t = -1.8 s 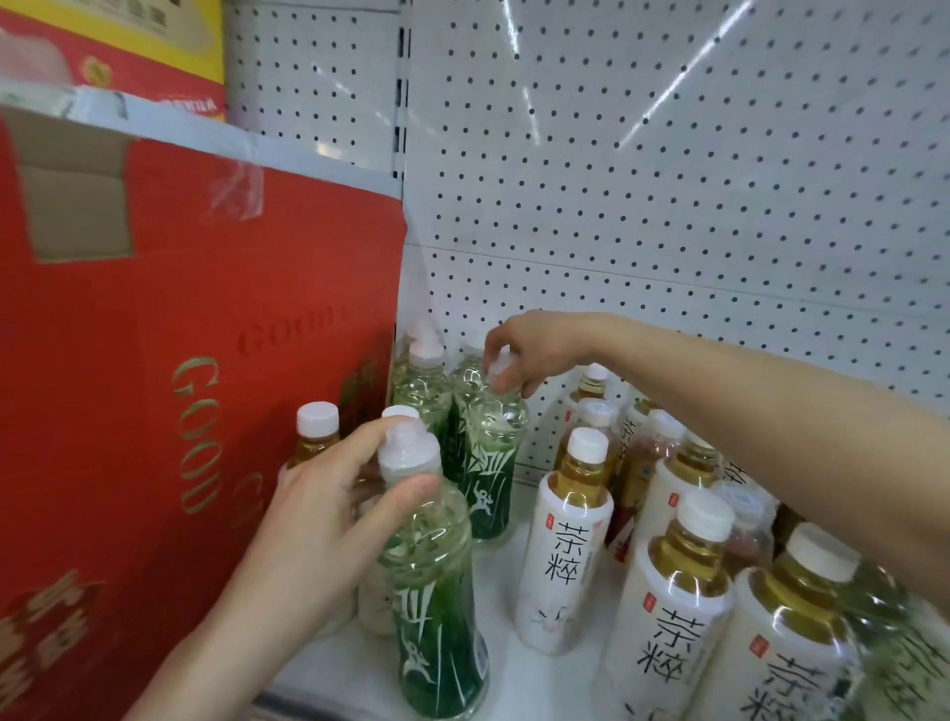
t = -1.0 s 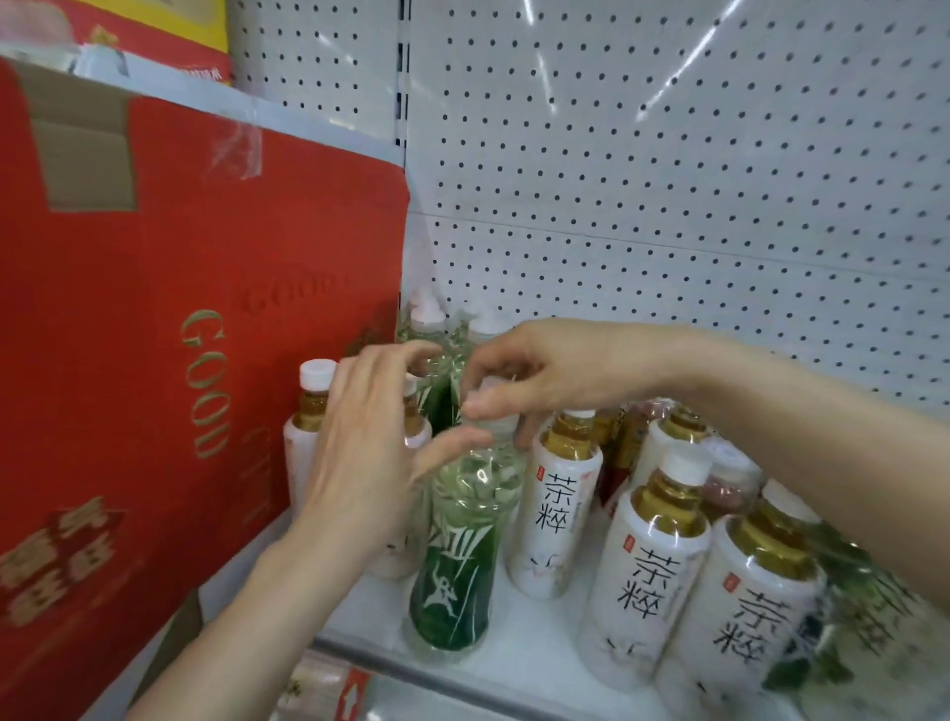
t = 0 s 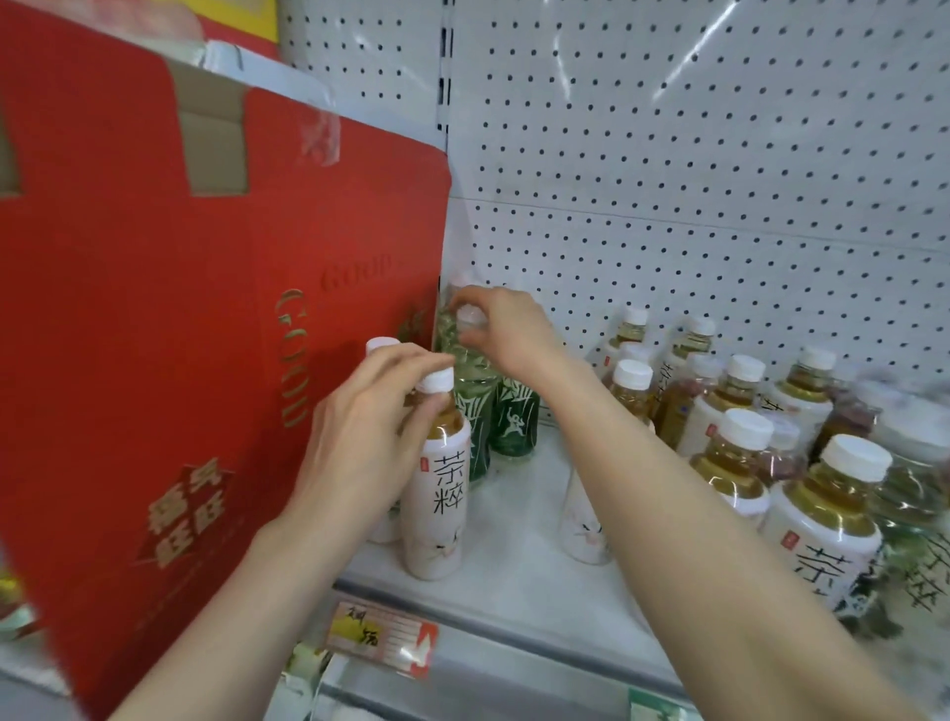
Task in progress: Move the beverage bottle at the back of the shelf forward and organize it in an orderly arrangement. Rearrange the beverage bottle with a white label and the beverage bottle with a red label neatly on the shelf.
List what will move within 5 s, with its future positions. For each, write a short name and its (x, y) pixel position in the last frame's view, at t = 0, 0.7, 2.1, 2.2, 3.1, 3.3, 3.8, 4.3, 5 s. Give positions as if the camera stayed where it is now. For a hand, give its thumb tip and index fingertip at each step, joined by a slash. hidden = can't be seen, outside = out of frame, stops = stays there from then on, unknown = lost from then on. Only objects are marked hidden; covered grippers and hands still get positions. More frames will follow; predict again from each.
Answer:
green sports drink bottle: (895, 505) (895, 505) (589, 289) (561, 361) (516, 414) (526, 406) stops
white-label tea bottle: (727, 483) (727, 483) (727, 483) (727, 483) (727, 483) (727, 483) (727, 483) (740, 552) (722, 546)
white-label tea bottle: (824, 535) (824, 535) (824, 535) (824, 535) (824, 535) (824, 535) (824, 535) (852, 592) (834, 578)
left hand: (440, 399)/(450, 359) (458, 412)/(465, 363) (480, 397)/(463, 349) (473, 404)/(466, 358) (476, 402)/(476, 355) (465, 405)/(468, 353) (758, 492)/(727, 414) (779, 502)/(733, 430) (771, 521)/(731, 425)
right hand: (461, 337)/(449, 306) (666, 336)/(662, 291) (596, 171)/(629, 176) (549, 253)/(582, 249) (502, 344)/(538, 313) (543, 330)/(560, 273) (813, 460)/(837, 419) (840, 468)/(838, 451) (841, 466)/(841, 463)

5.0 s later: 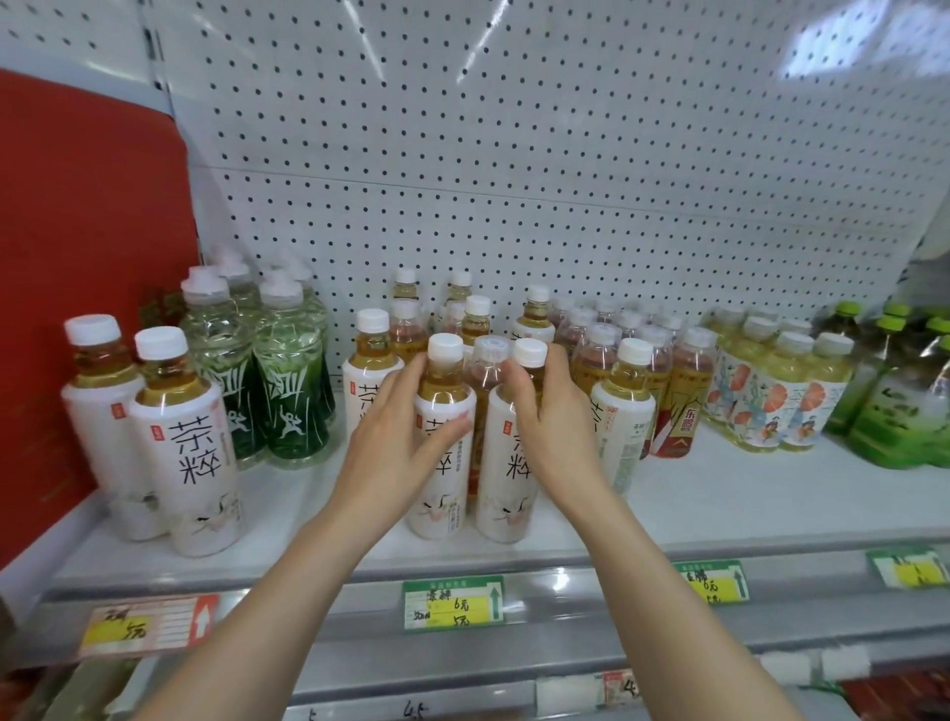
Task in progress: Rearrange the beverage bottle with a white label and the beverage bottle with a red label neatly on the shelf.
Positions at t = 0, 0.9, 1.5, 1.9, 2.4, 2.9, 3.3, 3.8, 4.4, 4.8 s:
white-label tea bottle: (441, 442) (380, 441) stops
white-label tea bottle: (512, 443) (450, 408) stops
white-label tea bottle: (475, 327) (475, 327) (475, 327) (475, 327) (475, 327) (483, 382) (426, 340) stops
white-label tea bottle with leaf print: (620, 421) (620, 421) (620, 421) (625, 437) (583, 451) (489, 465) (474, 454) (492, 452) (536, 436) (526, 442)
red-label amber drink bottle: (485, 394) (490, 416) (628, 386) (780, 419) (763, 426) (784, 406) stops
red-label amber drink bottle: hidden hidden hidden hidden hidden hidden (489, 361) (500, 384) (662, 425) (663, 421)
left hand: (471, 413)/(442, 347) (407, 416)/(366, 348) (518, 425)/(501, 363) (659, 451)/(607, 392) (617, 462)/(554, 409) (532, 465)/(445, 427) (511, 453)/(440, 414) (529, 463)/(463, 405) (572, 449)/(516, 400) (561, 458)/(495, 397)
right hand: (513, 363)/(518, 361) (477, 378)/(509, 340) (645, 326)/(669, 297) (747, 367)/(772, 334) (723, 395)/(764, 347) (476, 371)/(491, 339) (446, 379)/(440, 364) (474, 364)/(496, 328) (635, 401)/(663, 346) (651, 397)/(670, 349)

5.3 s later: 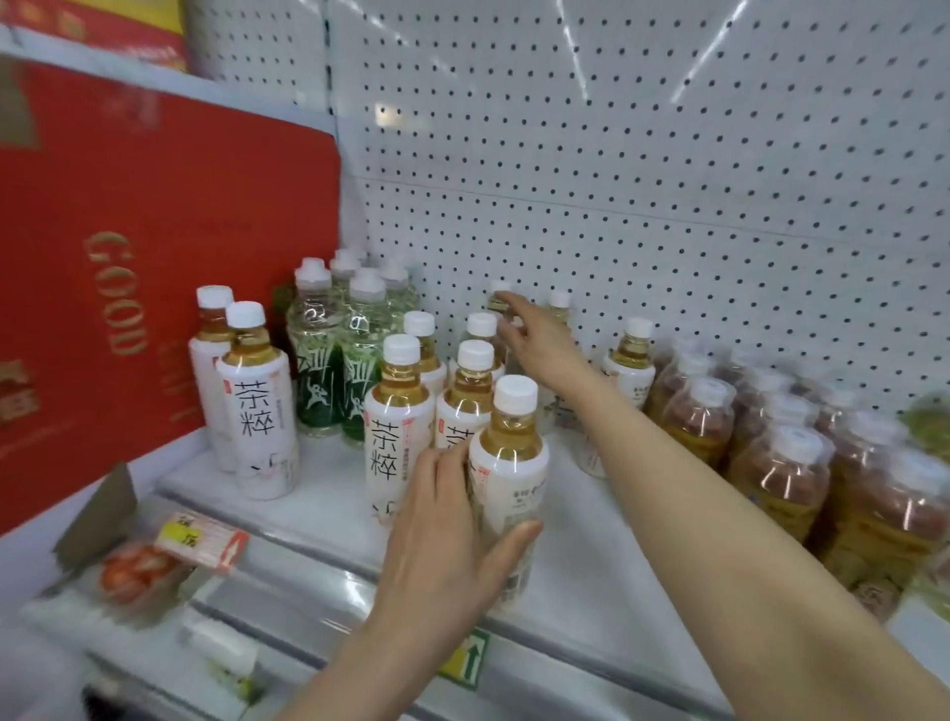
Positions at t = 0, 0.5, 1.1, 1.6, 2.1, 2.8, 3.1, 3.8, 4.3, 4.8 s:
white-label tea bottle: (425, 364) (425, 364) (425, 364) (425, 364) (425, 364) (425, 364) (425, 364) (475, 359) (494, 357) (478, 311)
white-label tea bottle: (484, 342) (484, 342) (484, 342) (484, 342) (484, 342) (484, 342) (484, 342) (533, 373) (537, 371) (539, 324)
white-label tea bottle with leaf print: (506, 488) (515, 489) (546, 483) stops
red-label amber drink bottle: (883, 535) (883, 535) (883, 535) (894, 573) (878, 560) (892, 523) stops
red-label amber drink bottle: (503, 345) (559, 425) (673, 498) (688, 492) (710, 497) (669, 511) stops
left hand: (541, 521)/(480, 437) (547, 522)/(492, 441) (574, 513)/(517, 420) (762, 545)/(675, 403) (779, 545)/(703, 412) (508, 431)/(514, 380) (409, 341)/(409, 296) (493, 324)/(495, 301) (504, 310)/(514, 290) (431, 316)/(444, 336)
right hand: (495, 322)/(495, 296) (555, 373)/(557, 337) (680, 429)/(707, 392) (870, 472)/(909, 441) (868, 472)/(898, 440) (643, 380)/(629, 372) (546, 310)/(534, 303) (536, 324)/(534, 312) (537, 320)/(539, 306) (444, 367)/(453, 360)

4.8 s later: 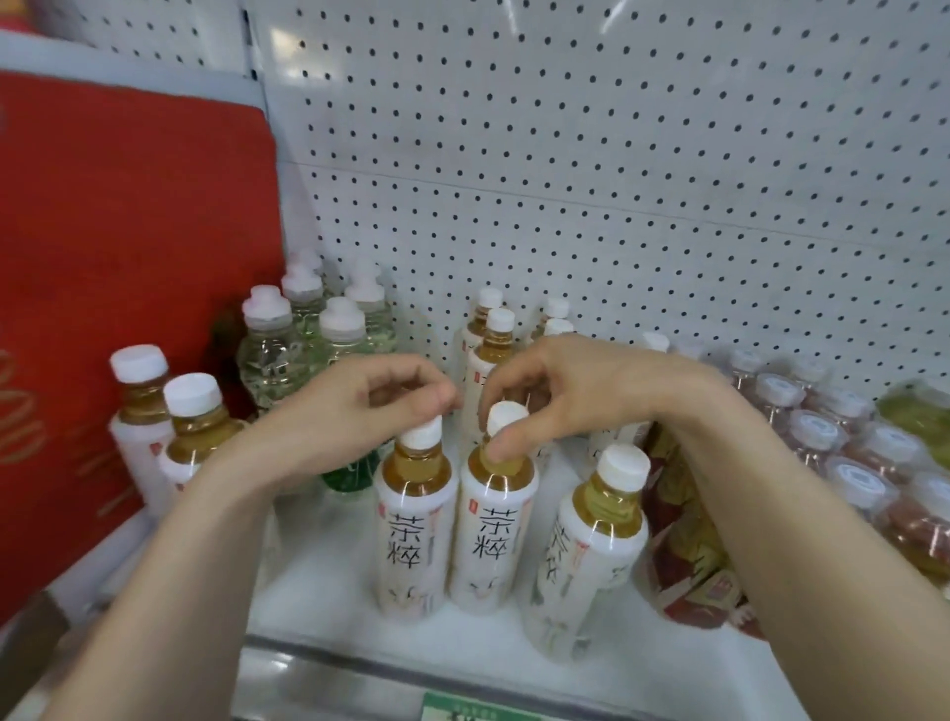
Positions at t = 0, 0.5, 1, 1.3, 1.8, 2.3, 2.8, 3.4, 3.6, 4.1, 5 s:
white-label tea bottle with flower print: (200, 453) (200, 453) (200, 453) (200, 453) (200, 453) (200, 453) (200, 453) (247, 482) (364, 516) (554, 539) (554, 548)
white-label tea bottle with leaf print: (142, 434) (142, 434) (142, 434) (142, 434) (142, 434) (142, 434) (142, 434) (190, 445) (227, 464) (450, 526) (477, 525)
white-label tea bottle: (413, 520) (469, 457) (486, 399) stops
white-label tea bottle: (493, 513) (547, 458) (550, 405) stops
white-label tea bottle with leaf print: (585, 553) (585, 553) (585, 553) (590, 565) (474, 514) (483, 505) (458, 553) stops
white-label tea bottle with flower print: (623, 424) (623, 424) (623, 424) (636, 404) (601, 519) (564, 562) (528, 603) stops
left hand: (461, 396)/(468, 406) (487, 403)/(493, 362) (501, 367)/(494, 317) (636, 486)/(638, 456) (508, 434)/(483, 412) (502, 415)/(492, 371) (452, 420)/(447, 359) (173, 390)/(152, 348) (216, 418)/(210, 376) (464, 488)/(485, 438) (501, 486)/(509, 423)
right hand: (478, 454)/(479, 431) (545, 372)/(562, 359) (589, 327)/(584, 313) (633, 364)/(633, 343) (604, 426)/(593, 404) (559, 420)/(546, 394) (535, 390)/(531, 357) (202, 426)/(229, 403) (324, 453)/(353, 430) (561, 469)/(579, 436) (554, 472)/(573, 429)

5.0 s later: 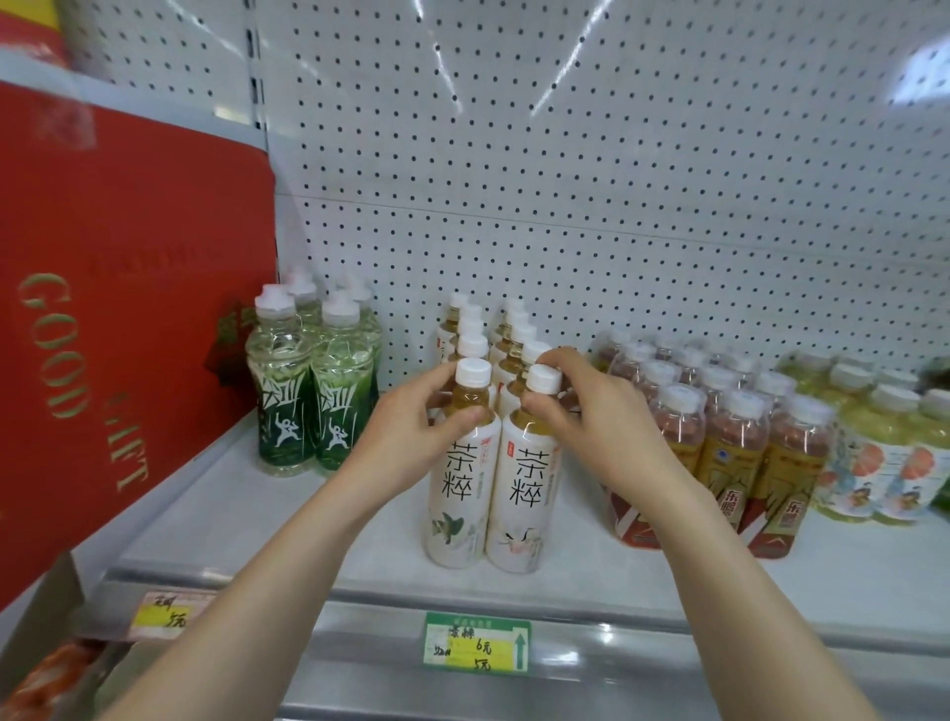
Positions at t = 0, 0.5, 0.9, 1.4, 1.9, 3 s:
green sports drink bottle: (282, 384) (282, 384) (281, 377) (266, 364) (255, 332) (255, 332)
green sports drink bottle: (341, 387) (341, 387) (341, 387) (338, 389) (342, 420) (342, 420)
left hand: (482, 412)/(484, 366) (456, 393)/(465, 365) (299, 325)/(264, 287) (294, 318)/(269, 288) (292, 279)/(298, 269) (364, 306)/(366, 275)
right hand: (522, 392)/(533, 365) (510, 372)/(533, 345) (361, 304)/(359, 277) (318, 299)/(327, 288) (342, 303)/(334, 292) (403, 282)/(408, 289)

